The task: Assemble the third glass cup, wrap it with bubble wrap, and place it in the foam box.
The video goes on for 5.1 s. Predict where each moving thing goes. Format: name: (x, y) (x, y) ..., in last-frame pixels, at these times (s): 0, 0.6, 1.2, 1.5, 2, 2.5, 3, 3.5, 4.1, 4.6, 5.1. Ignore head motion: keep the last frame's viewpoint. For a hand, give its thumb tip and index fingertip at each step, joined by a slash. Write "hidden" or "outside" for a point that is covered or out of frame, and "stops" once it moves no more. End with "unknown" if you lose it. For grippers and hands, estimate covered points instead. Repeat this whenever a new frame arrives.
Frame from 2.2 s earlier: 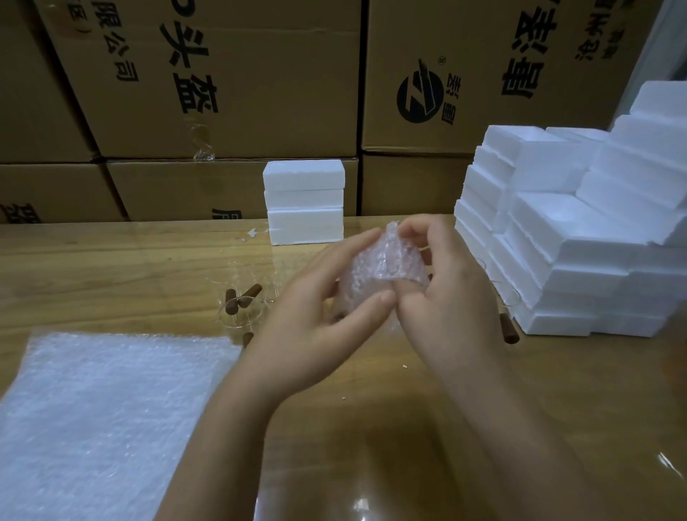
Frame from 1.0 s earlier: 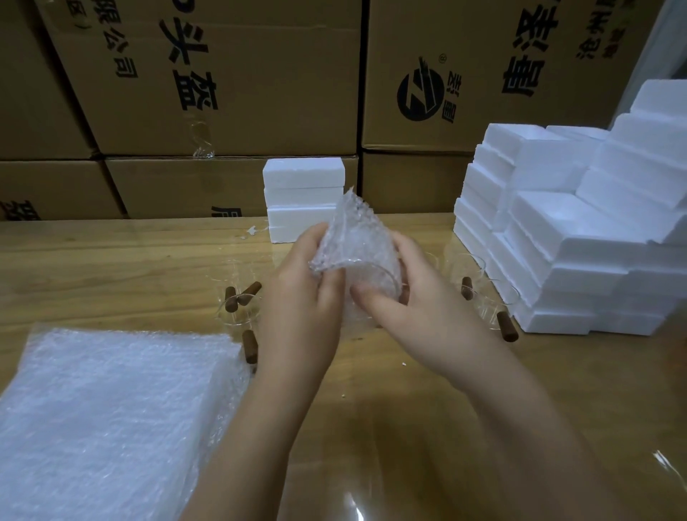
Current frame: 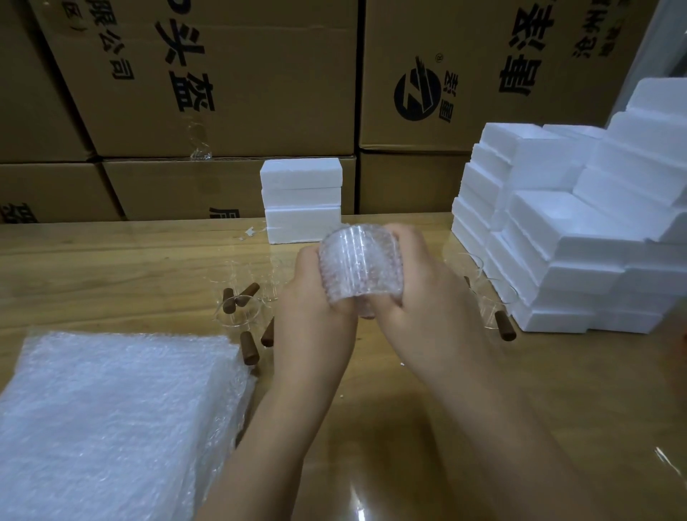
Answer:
bubble-wrapped glass cup: (361, 263) (393, 327) (345, 294) (334, 308) (351, 296) (348, 300) (295, 260) (323, 281) (376, 366) (350, 383) (360, 384)
white foam tray: (567, 223) (567, 223) (567, 223) (567, 223) (567, 223) (580, 217) (524, 197) (382, 405) (408, 483) stops
white foam lid: (570, 277) (570, 277) (570, 277) (570, 277) (570, 277) (570, 277) (570, 277) (570, 277) (570, 277) (570, 277) (563, 253)
left hand: (346, 278)/(348, 256) (440, 368)/(415, 249) (412, 326)/(384, 257) (390, 344)/(383, 283) (385, 319)/(363, 262) (358, 287)/(356, 252) (272, 234)/(284, 212) (332, 261)/(313, 226) (322, 300)/(317, 283) (301, 338)/(338, 334) (332, 355)/(347, 351)
right hand: (363, 284)/(372, 224) (368, 308)/(354, 318) (367, 287)/(334, 313) (342, 322)/(357, 369) (546, 223)/(539, 203) (544, 265)/(573, 233) (560, 235)/(563, 196) (448, 419)/(420, 388) (408, 341)/(402, 361) (374, 363)/(373, 380) (558, 279)/(545, 241)

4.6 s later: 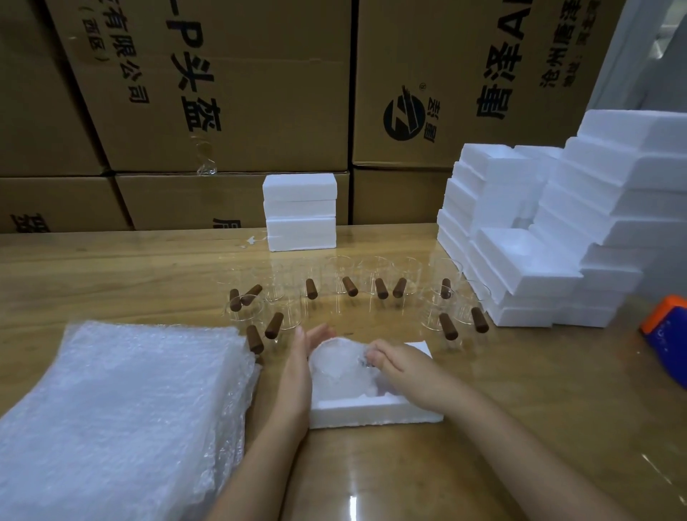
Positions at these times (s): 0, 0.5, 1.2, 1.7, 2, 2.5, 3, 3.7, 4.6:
white foam tray: (376, 400) (376, 400) (376, 400) (376, 400) (376, 400) (384, 403) (414, 370) (466, 380) hidden
white foam lid: (528, 259) (515, 252) (424, 257) (377, 354) (379, 354) (379, 357) (396, 334) (421, 328) hidden
left hand: (302, 326)/(333, 325) (328, 343)/(341, 340) (315, 334)/(331, 336) (329, 346)/(325, 319) (327, 341)/(328, 324) (330, 342)/(327, 353) (339, 321)/(321, 306) (394, 379)/(417, 328) unknown
right hand: (365, 349)/(363, 364) (519, 276)/(508, 245) (489, 268)/(474, 274) (426, 331)/(420, 348) (422, 327)/(418, 325) (423, 329)/(419, 335) (449, 320)/(431, 310) (465, 314)/(430, 325) unknown

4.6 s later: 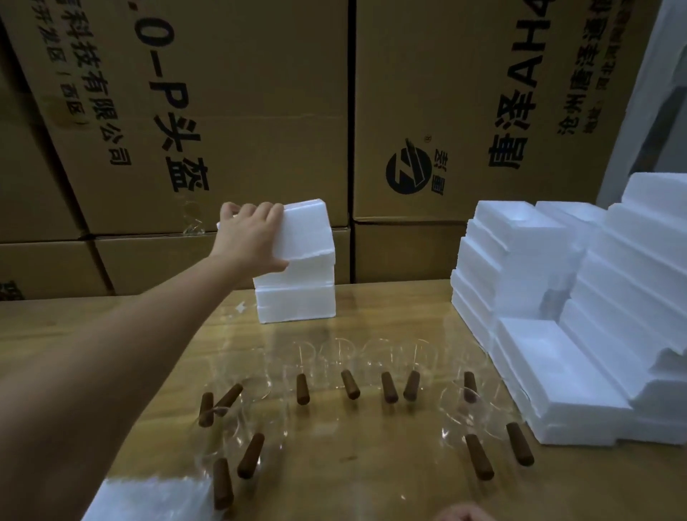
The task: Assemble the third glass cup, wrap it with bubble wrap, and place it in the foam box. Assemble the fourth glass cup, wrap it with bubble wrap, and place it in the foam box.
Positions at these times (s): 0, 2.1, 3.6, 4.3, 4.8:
glass cup with wooden handle: (463, 421) (463, 421) (399, 467) (369, 473) (364, 476)

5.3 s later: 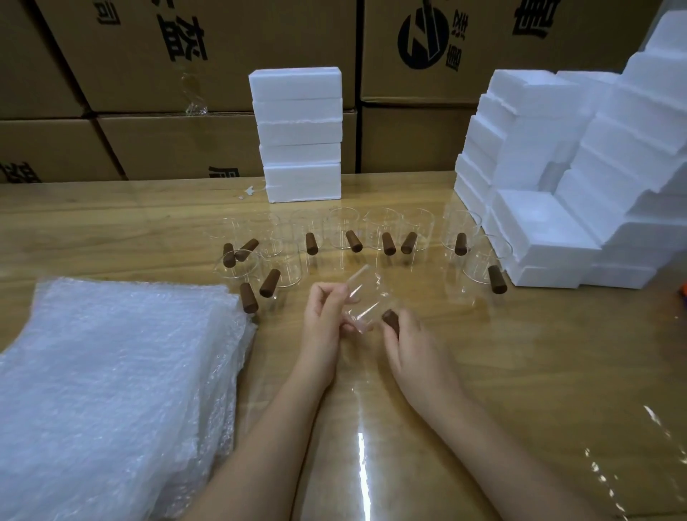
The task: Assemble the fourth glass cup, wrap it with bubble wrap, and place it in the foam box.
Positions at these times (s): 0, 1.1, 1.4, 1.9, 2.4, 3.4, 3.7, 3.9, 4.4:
glass cup with wooden handle: (365, 299) (349, 286) (359, 308) (365, 313) (344, 296) (352, 305) (361, 308) (363, 308) (357, 303)
left hand: (354, 279)/(350, 292) (315, 286)/(327, 267) (353, 288)/(353, 278) (354, 293)/(359, 277) (340, 286)/(331, 270) (359, 283)/(368, 282) (350, 284)/(371, 295) (343, 289)/(364, 304) (328, 287)/(357, 287)
right hand: (375, 325)/(388, 318) (333, 306)/(350, 268) (365, 287)/(353, 273) (385, 275)/(346, 273) (353, 297)/(356, 277) (372, 293)/(354, 275) (376, 289)/(353, 275) (381, 289)/(360, 279) (378, 296)/(358, 280)

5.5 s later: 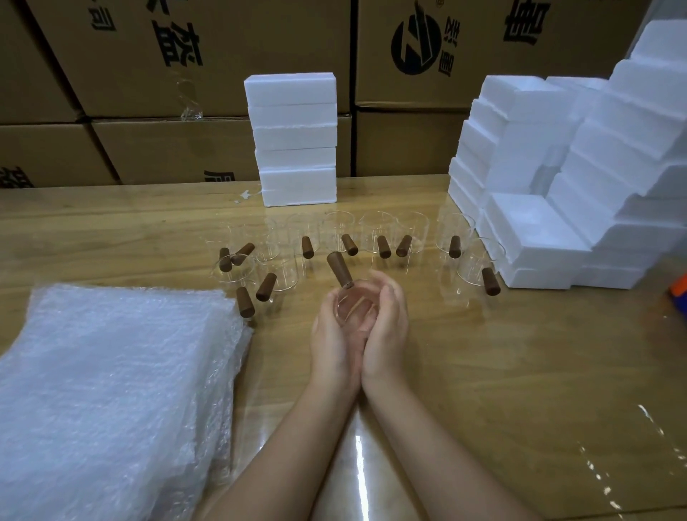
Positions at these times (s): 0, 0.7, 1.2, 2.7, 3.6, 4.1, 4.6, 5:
glass cup with wooden handle: (357, 305) (351, 328) (361, 348) (361, 290) (347, 278) (362, 282) (343, 280) (367, 299)
left hand: (341, 291)/(362, 287) (342, 300)/(362, 302) (352, 306)/(366, 307) (348, 292)/(335, 277) (326, 283)/(348, 284) (354, 296)/(343, 279) (335, 282)/(338, 278) (344, 298)/(348, 279)
right hand: (382, 289)/(363, 278) (356, 284)/(356, 267) (386, 272)/(384, 306) (397, 280)/(389, 271) (365, 288)/(362, 277) (360, 291)/(375, 273) (400, 273)/(397, 263) (411, 283)/(406, 288)

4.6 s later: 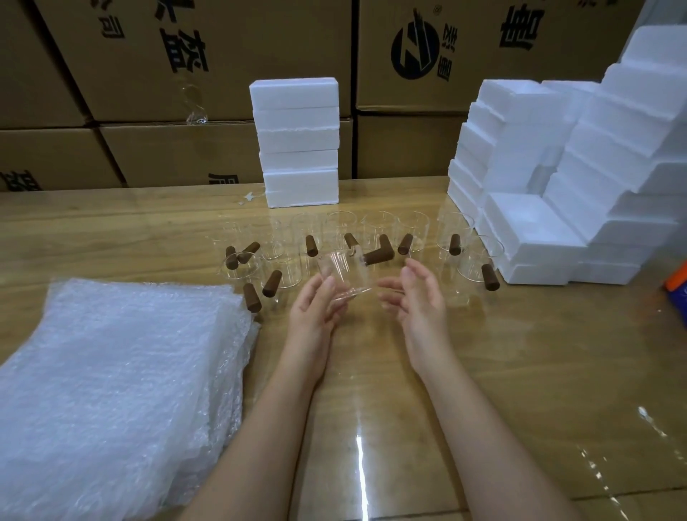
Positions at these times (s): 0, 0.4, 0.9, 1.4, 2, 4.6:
glass cup with wooden handle: (348, 274) (371, 293) (363, 301) (365, 310) (367, 316) hidden
bubble wrap sheet: (110, 384) (110, 384) (110, 384) (144, 361) (340, 216) (344, 274)
left hand: (341, 276)/(343, 273) (348, 293)/(352, 274) (232, 315)/(186, 312) (158, 295)/(165, 309) (386, 291)/(383, 284) (321, 202)/(320, 223)
right hand: (402, 268)/(399, 259) (413, 279)/(408, 283) (407, 289)/(401, 293) (403, 300)/(402, 311) (379, 196)/(363, 217) (318, 264)/(313, 258)

